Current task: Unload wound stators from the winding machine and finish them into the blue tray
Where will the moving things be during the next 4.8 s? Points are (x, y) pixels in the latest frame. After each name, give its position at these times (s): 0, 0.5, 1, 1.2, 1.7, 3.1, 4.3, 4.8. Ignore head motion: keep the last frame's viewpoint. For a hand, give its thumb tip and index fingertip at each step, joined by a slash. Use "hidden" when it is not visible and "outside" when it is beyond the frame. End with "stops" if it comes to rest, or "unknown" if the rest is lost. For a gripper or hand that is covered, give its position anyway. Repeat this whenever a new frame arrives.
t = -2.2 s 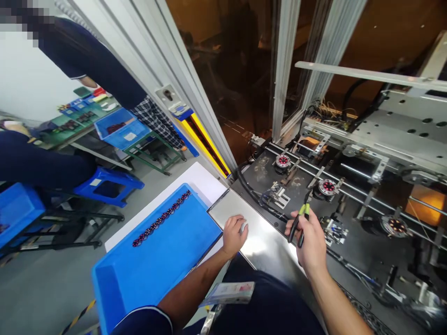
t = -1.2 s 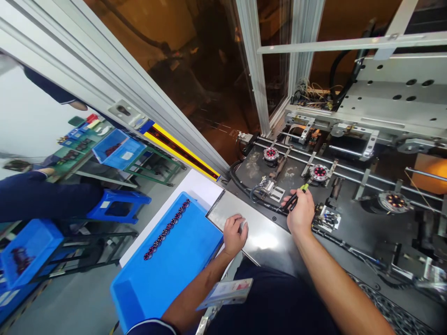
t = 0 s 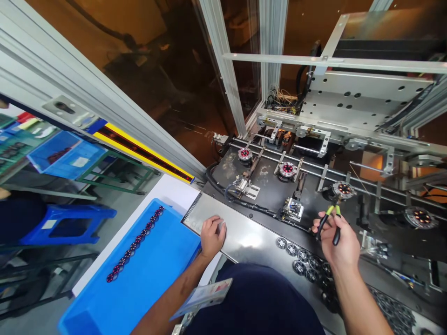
green and black wire cutters: (332, 216) (327, 223) (423, 265) (419, 254) (419, 251) (260, 242) stops
left hand: (223, 224)/(224, 221) (222, 224)/(223, 222) (224, 224)/(224, 222) (224, 224)/(224, 223) (224, 223)/(223, 222) (229, 236)/(227, 235) (247, 159)/(247, 153) (249, 154)/(249, 149)
right hand: (333, 216)/(330, 215) (324, 229)/(321, 223) (434, 273)/(413, 258) (428, 257)/(410, 248) (429, 252)/(417, 247) (276, 266)/(276, 250) (288, 175)/(288, 171) (281, 172)/(289, 170)

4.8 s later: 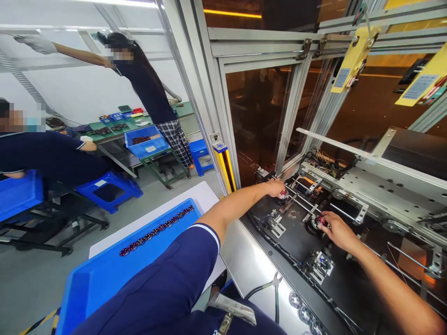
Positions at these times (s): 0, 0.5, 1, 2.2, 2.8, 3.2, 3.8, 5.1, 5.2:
red wound stator: (282, 194) (287, 209) (287, 286) hidden hidden hidden hidden (239, 242) (239, 242)
red wound stator: (323, 221) (335, 272) (337, 317) (246, 255) stops
red wound stator: (379, 269) (379, 269) (379, 269) (379, 269) (381, 272) (375, 270) (405, 283) (232, 248) (232, 248)
red wound stator: outside outside outside hidden outside outside outside (320, 288) (309, 284)
left hand: (287, 195)/(287, 190) (292, 221)/(288, 217) (289, 295)/(287, 275) (313, 242)/(314, 227) (379, 277)/(384, 271) (377, 277)/(379, 269) (412, 293)/(412, 294) (236, 254)/(235, 246) (236, 256)/(235, 241)
right hand: (313, 222)/(320, 224) (330, 283)/(331, 278) (329, 325)/(346, 323) (437, 327)/(434, 315) outside outside outside unknown

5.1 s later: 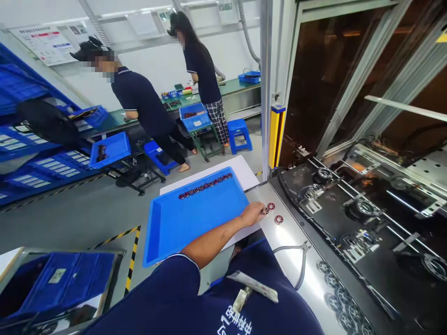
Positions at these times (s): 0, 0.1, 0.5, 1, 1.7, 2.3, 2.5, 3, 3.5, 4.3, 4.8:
red wound stator: (357, 257) (345, 250) (271, 227) stops
bare gray stator core: hidden hidden hidden (334, 303) (329, 310) (304, 240) (293, 232) (292, 218) (293, 225) (323, 173) (322, 174)
left hand: (268, 216)/(268, 210) (268, 218)/(268, 206) (269, 235)/(276, 203) (278, 223)/(279, 213) (288, 258)/(287, 235) (294, 240)/(313, 234) (283, 228)/(296, 222) (283, 217)/(292, 214) (290, 225)/(300, 222) (267, 215)/(266, 217) (271, 218)/(269, 219)

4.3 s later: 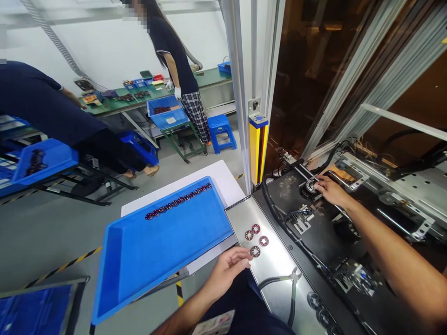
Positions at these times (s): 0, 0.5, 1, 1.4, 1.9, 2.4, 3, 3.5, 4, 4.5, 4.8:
bare gray stator core: hidden hidden hidden hidden hidden hidden outside outside outside outside (346, 307)
left hand: (250, 260)/(249, 253) (255, 260)/(253, 255) (298, 309)/(298, 296) (310, 316)/(316, 308) outside/(324, 320) (311, 315)/(311, 313) (308, 317)/(316, 309) outside outside outside outside/(313, 307)
right hand: (309, 186)/(310, 184) (305, 186)/(307, 185) (335, 187)/(338, 186) outside outside outside outside outside outside outside (366, 317)/(343, 311)

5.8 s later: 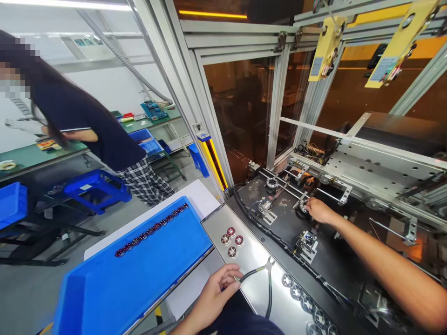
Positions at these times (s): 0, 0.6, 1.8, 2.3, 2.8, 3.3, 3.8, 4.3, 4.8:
bare gray stator core: hidden hidden outside (259, 325) outside (364, 245) stops
left hand: (243, 281)/(241, 271) (269, 326)/(273, 313) outside/(290, 324) (247, 318)/(264, 299) outside (268, 303)/(266, 278) (258, 294)/(255, 276) (269, 301)/(271, 291) outside
right hand: (299, 206)/(303, 205) (335, 226)/(341, 222) outside (268, 330)/(265, 322) outside (356, 241)/(357, 245) (358, 237)/(361, 238) (352, 228)/(355, 234) (395, 318)/(401, 309)

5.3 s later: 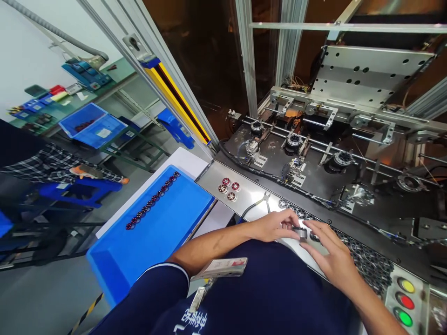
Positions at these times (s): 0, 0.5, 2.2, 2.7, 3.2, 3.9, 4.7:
bare gray stator core: (302, 234) (288, 240) (423, 177) (424, 176) (419, 179) (417, 176) hidden
left hand: (302, 240)/(296, 228) (292, 239)/(286, 223) (261, 211)/(261, 206) (261, 212)/(261, 207) (263, 212)/(263, 206) (258, 211)/(259, 205) (244, 213)/(245, 207)
right hand: (306, 241)/(303, 226) (300, 236)/(288, 230) (403, 184)/(405, 180) (399, 179)/(404, 177) (396, 182)/(402, 182) unknown

